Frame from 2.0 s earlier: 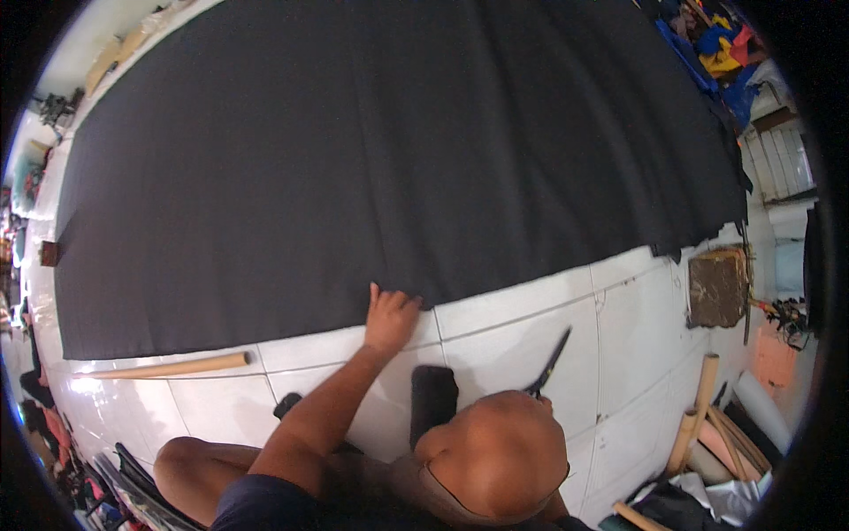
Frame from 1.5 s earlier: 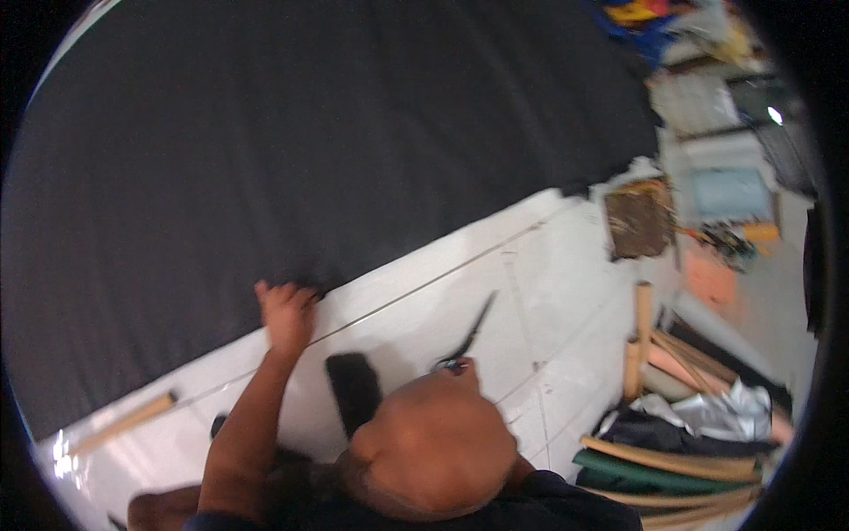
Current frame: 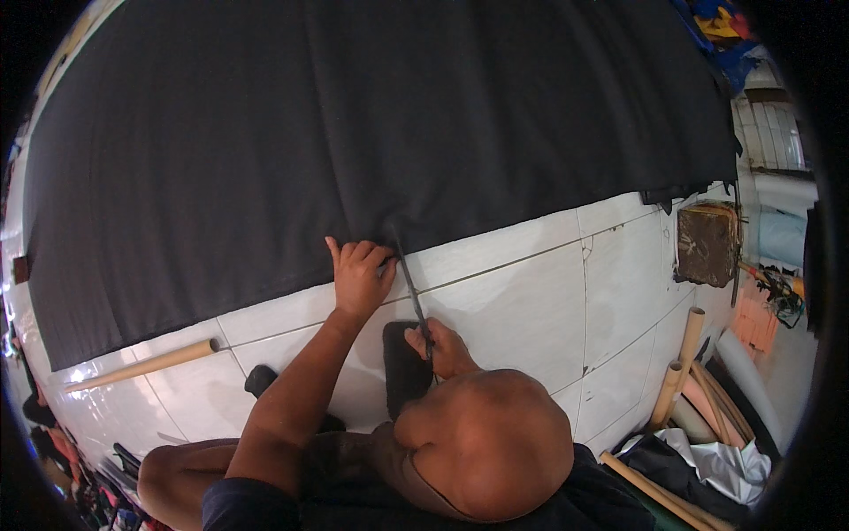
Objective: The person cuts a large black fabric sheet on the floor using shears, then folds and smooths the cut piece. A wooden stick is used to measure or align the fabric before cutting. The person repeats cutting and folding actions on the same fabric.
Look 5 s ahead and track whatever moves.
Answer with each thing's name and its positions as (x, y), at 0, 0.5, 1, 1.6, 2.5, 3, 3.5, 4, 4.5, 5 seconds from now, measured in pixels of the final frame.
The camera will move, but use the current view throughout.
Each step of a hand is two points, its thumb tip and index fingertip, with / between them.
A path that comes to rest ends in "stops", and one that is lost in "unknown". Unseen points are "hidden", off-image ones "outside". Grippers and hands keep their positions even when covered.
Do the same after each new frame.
black tailor shears: (415, 300) (415, 292) (408, 270) (396, 238) (385, 198) (375, 160) (360, 121) (347, 74) (335, 24) (334, 6)
left hand: (390, 263)/(387, 253) (390, 262)/(389, 257) (390, 265)/(391, 258) (384, 288)/(387, 258) (384, 303)/(385, 263) (402, 303)/(397, 250) (398, 305)/(406, 260) (398, 309)/(408, 267) (396, 309)/(410, 270) (380, 200)/(367, 159)
right hand: (406, 334)/(421, 340) (412, 330)/(425, 340) (401, 304)/(412, 313) (389, 269)/(402, 283) (377, 224)/(387, 247) (368, 184)/(382, 217) (347, 141)/(367, 171) (331, 89)/(351, 117) (315, 36)/(333, 60) (316, 15)/(329, 37)

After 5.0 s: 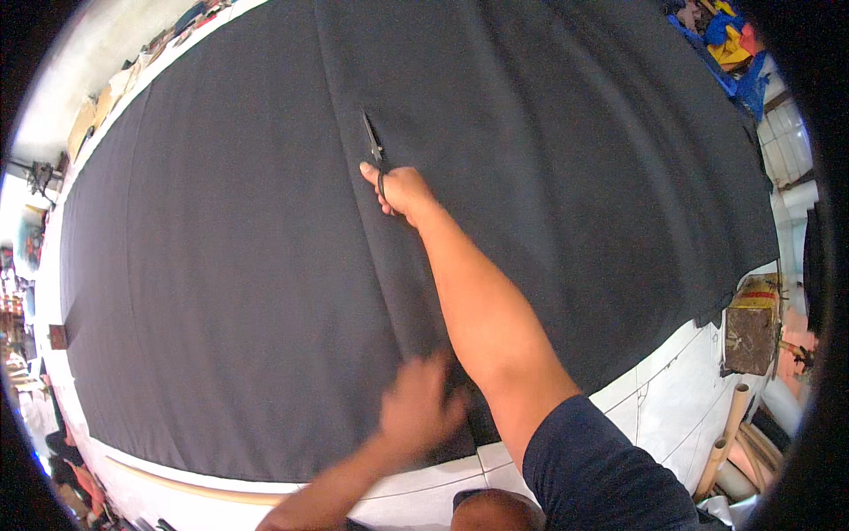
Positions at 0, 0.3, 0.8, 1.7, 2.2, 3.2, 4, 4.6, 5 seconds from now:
black tailor shears: (378, 155) (365, 144) (360, 118) (335, 34) (327, 31) outside outside (451, 62) (455, 90)
left hand: (455, 403)/(439, 357) (393, 242)/(352, 205) (401, 262)/(365, 222) (408, 275)/(375, 242) (321, 74)/(302, 62) (335, 90)/(314, 79) (340, 97)/(319, 87) (342, 85)/(318, 75) (334, 73)/(312, 66)
right hand: (359, 169)/(378, 197) (360, 172)/(378, 202) (362, 188)/(383, 216) (330, 66)/(349, 85) (325, 71)/(343, 91) (314, 15)/(326, 33) outside/(319, 3) (472, 121)/(495, 113) (469, 162)/(502, 155)

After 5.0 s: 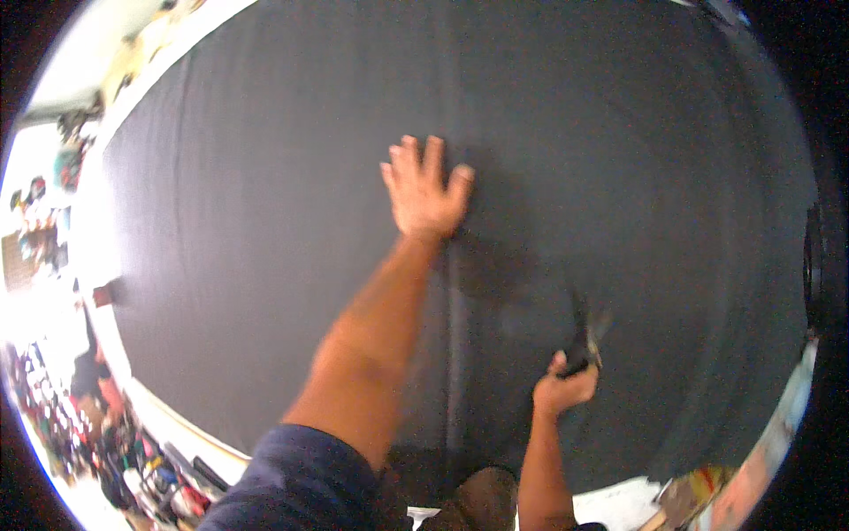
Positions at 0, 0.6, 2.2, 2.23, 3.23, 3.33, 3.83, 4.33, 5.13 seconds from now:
black tailor shears: (589, 345) (573, 479) outside stops
large black fabric sheet: (617, 226) (617, 226) (747, 410) (750, 420) hidden hidden hidden hidden hidden
left hand: (463, 169)/(433, 137) (307, 462)/(299, 448) outside outside unknown
right hand: (564, 350)/(594, 352) (545, 452)/(559, 449) (656, 526)/(652, 510) outside/(655, 519) unknown

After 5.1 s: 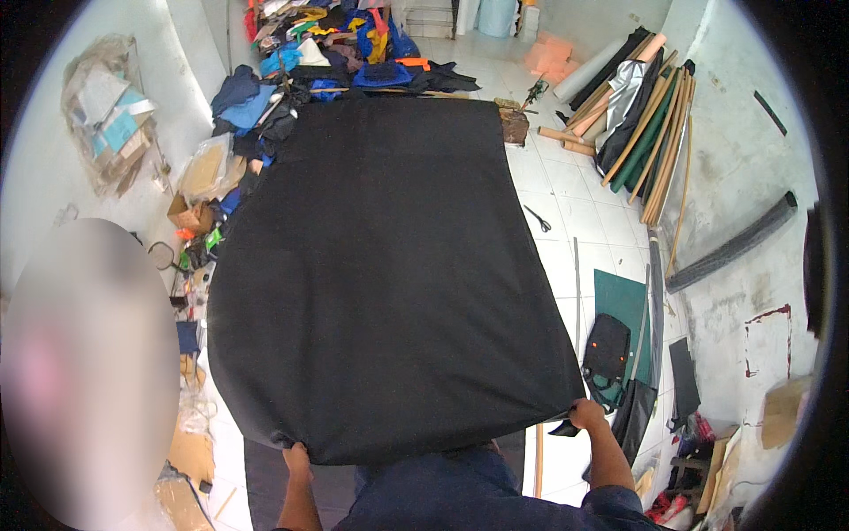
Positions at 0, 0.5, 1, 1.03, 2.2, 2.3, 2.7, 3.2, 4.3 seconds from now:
large black fabric sheet: (391, 279) (406, 357) (400, 403) (399, 408) (350, 516) outside outside (384, 529) (395, 505)
left hand: (304, 444)/(301, 437) (299, 529)/(294, 521) outside outside outside outside outside outside outside
right hand: (575, 415)/(576, 410) (541, 508)/(545, 506) outside outside (599, 503)/(595, 491) (614, 512)/(611, 500) outside outside outside

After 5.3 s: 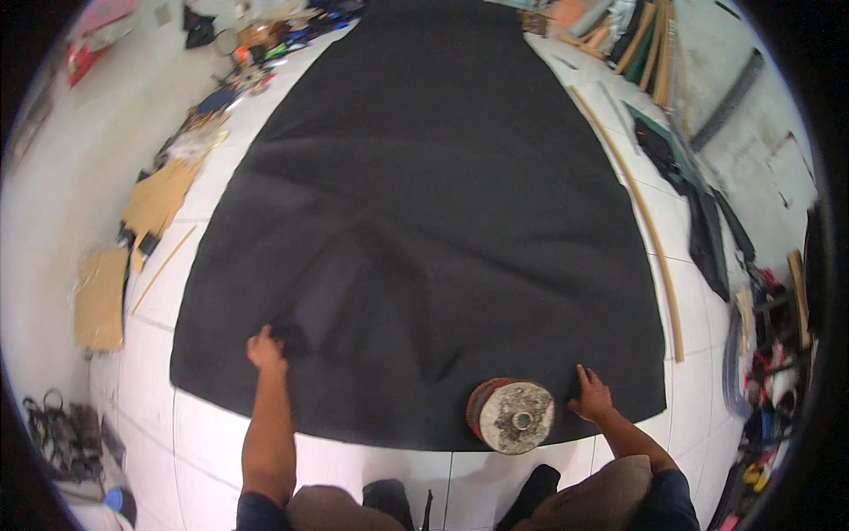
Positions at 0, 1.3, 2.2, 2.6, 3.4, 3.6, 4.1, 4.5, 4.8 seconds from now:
large black fabric sheet: (424, 186) (532, 191) (480, 213) (472, 207) (464, 225) (470, 221) (468, 218) (497, 224) (519, 258)
red concrete-filled can: (512, 416) (512, 416) (512, 416) (512, 416) (505, 459) (493, 497) stops
left hand: (278, 325)/(275, 330) (189, 272)/(191, 268) (281, 364)/(274, 360) (321, 371)/(324, 380) (349, 376)/(365, 395) (348, 378)/(363, 397) (339, 378)/(347, 386) (310, 386)/(309, 388) (301, 382)/(298, 386)
right hand: (578, 410)/(589, 369) (726, 224)/(730, 211) (627, 394)/(631, 387) (610, 397)/(618, 378) (510, 479)/(519, 461) (502, 511)/(507, 494) (514, 483)/(505, 466) (613, 391)/(614, 394) (626, 382)/(626, 393)

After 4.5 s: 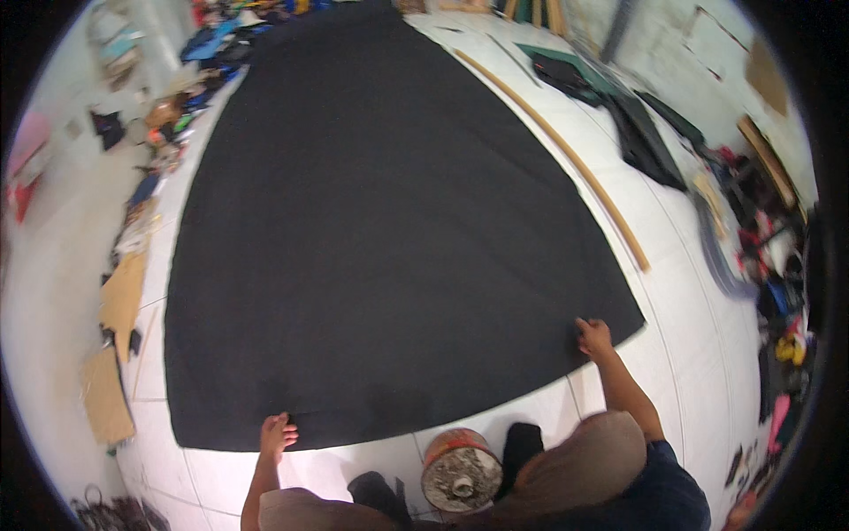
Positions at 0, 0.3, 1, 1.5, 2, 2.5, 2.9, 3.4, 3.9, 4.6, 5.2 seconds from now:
large black fabric sheet: (371, 212) (404, 234) (404, 211) (412, 236) (408, 241) (419, 244) (418, 245) (423, 288) (432, 271) (437, 261) (350, 321)
left hand: (275, 417)/(278, 420) (267, 416)/(269, 421) (208, 383)/(214, 390) (233, 414)/(242, 419) (252, 442)/(248, 437) (253, 451)/(246, 438) (250, 444)/(248, 434) (241, 444)/(247, 446) (253, 456)/(243, 440) (249, 447)/(246, 438) (246, 447)/(248, 451)
right hand: (565, 321)/(571, 323) (577, 308)/(585, 318) (590, 190)/(599, 176) (621, 283)/(630, 282) (604, 332)/(615, 333) (612, 328)/(616, 337) (627, 321)/(630, 329) (627, 325)/(629, 334) (631, 322)/(635, 328) (574, 288)/(590, 272) (526, 352)/(525, 329)

